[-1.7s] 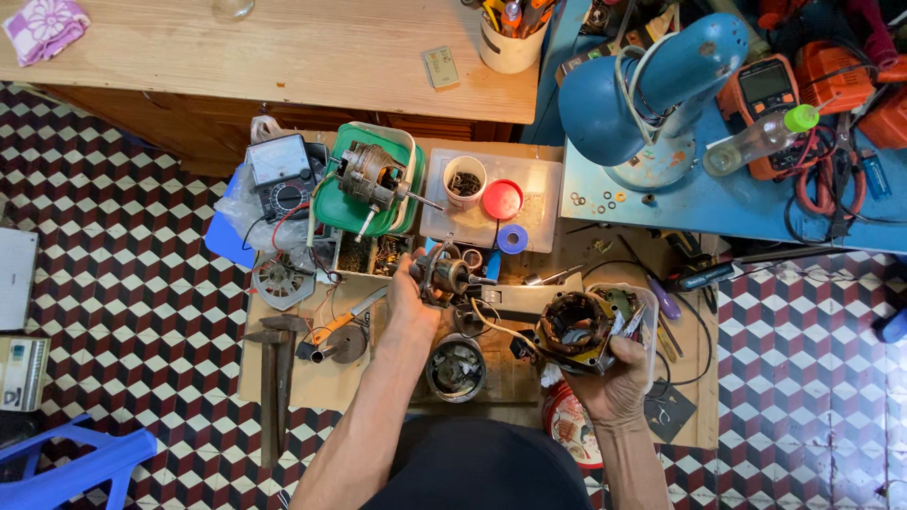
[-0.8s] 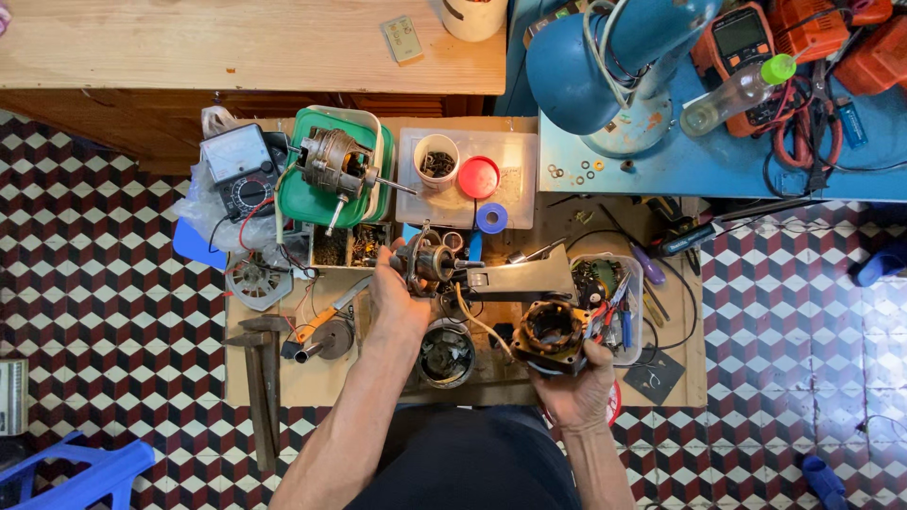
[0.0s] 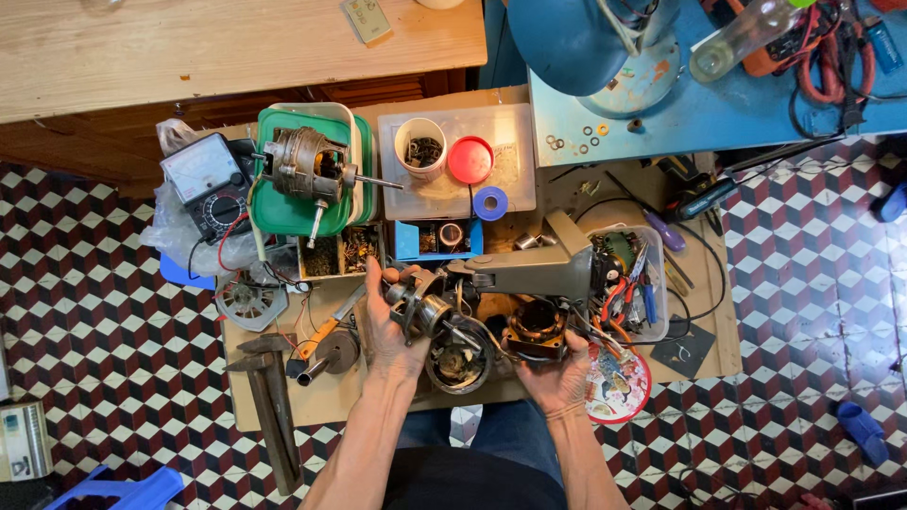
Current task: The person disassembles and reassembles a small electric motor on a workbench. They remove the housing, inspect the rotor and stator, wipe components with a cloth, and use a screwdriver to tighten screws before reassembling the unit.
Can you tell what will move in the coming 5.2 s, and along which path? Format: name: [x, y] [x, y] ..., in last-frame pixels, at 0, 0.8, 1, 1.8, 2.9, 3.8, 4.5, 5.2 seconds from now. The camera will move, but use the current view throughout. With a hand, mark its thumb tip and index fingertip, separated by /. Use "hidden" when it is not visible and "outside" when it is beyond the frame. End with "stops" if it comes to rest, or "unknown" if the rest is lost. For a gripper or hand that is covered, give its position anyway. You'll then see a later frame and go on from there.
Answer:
metal rotor with shaft and end cover: [422, 307] [420, 324] [422, 326] [438, 340] [450, 348] stops
grey-beige fan neck housing: [536, 271] [531, 277] [532, 278] [539, 278] [543, 287] stops
left hand: [368, 264]/[391, 283] [375, 278]/[394, 296] [376, 279]/[397, 297] [393, 295]/[423, 299] [402, 304]/[426, 299] stops
right hand: [568, 332]/[537, 308] [558, 331]/[531, 307] [553, 328]/[539, 303] [545, 316]/[543, 304] [567, 328]/[558, 325] [473, 385]/[477, 374] [474, 386]/[480, 375] [469, 382]/[475, 368]

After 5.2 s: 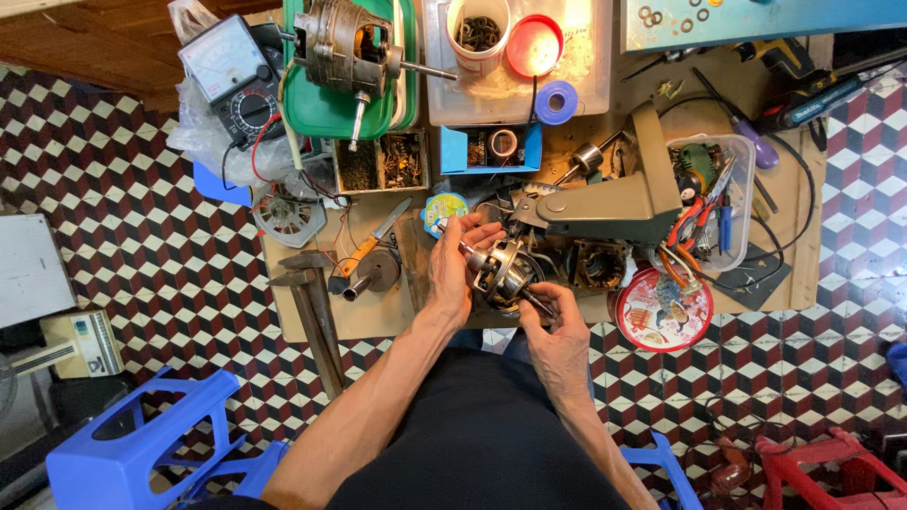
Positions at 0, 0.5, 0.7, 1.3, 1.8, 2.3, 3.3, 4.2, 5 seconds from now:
metal rotor with shaft and end cover: [502, 272] [501, 272] [502, 273] [503, 270] [523, 256] stops
small dark washer: hidden hidden hidden [617, 171] [623, 40] hidden hidden outside outside
left hand: [449, 218]/[478, 217] [448, 218]/[478, 217] [451, 219]/[479, 217] [452, 220]/[456, 209] [625, 65]/[619, 26] outside outside [642, 2]/outside [651, 2]/outside
right hand: [523, 304]/[529, 290] [543, 315]/[545, 304] [565, 325]/[564, 314] [635, 182]/[628, 174] [637, 51]/[624, 53] outside outside outside [695, 0]/outside

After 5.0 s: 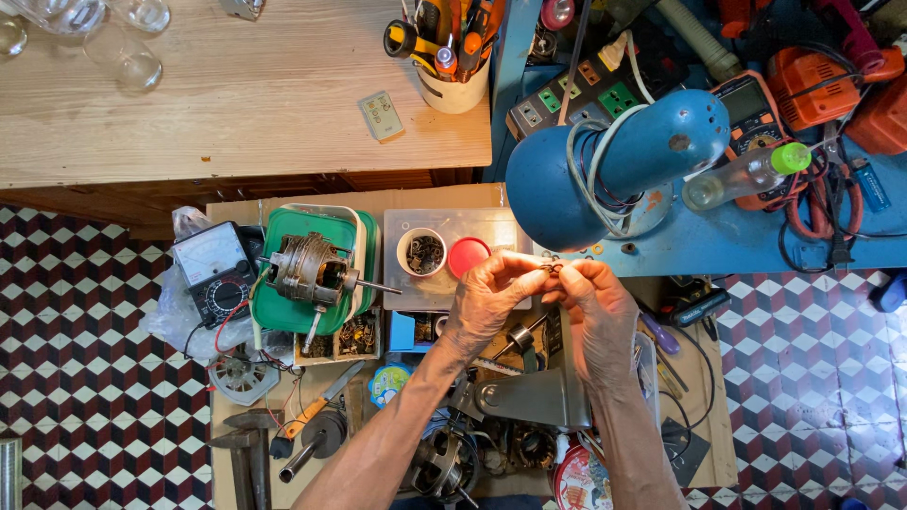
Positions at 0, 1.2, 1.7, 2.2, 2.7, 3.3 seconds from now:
small dark washer: [548, 268] [532, 302] [530, 303] stops
small thin metal washer: [557, 266] [605, 260] [599, 262] [605, 254] stops
left hand: [538, 276]/[542, 267] [528, 313]/[524, 307] [525, 313]/[521, 307] stops
right hand: [570, 275]/[567, 267] [609, 263]/[610, 259] [599, 268]/[604, 266] [616, 260]/[613, 252] [581, 273]/[582, 260] [591, 283]/[593, 280]

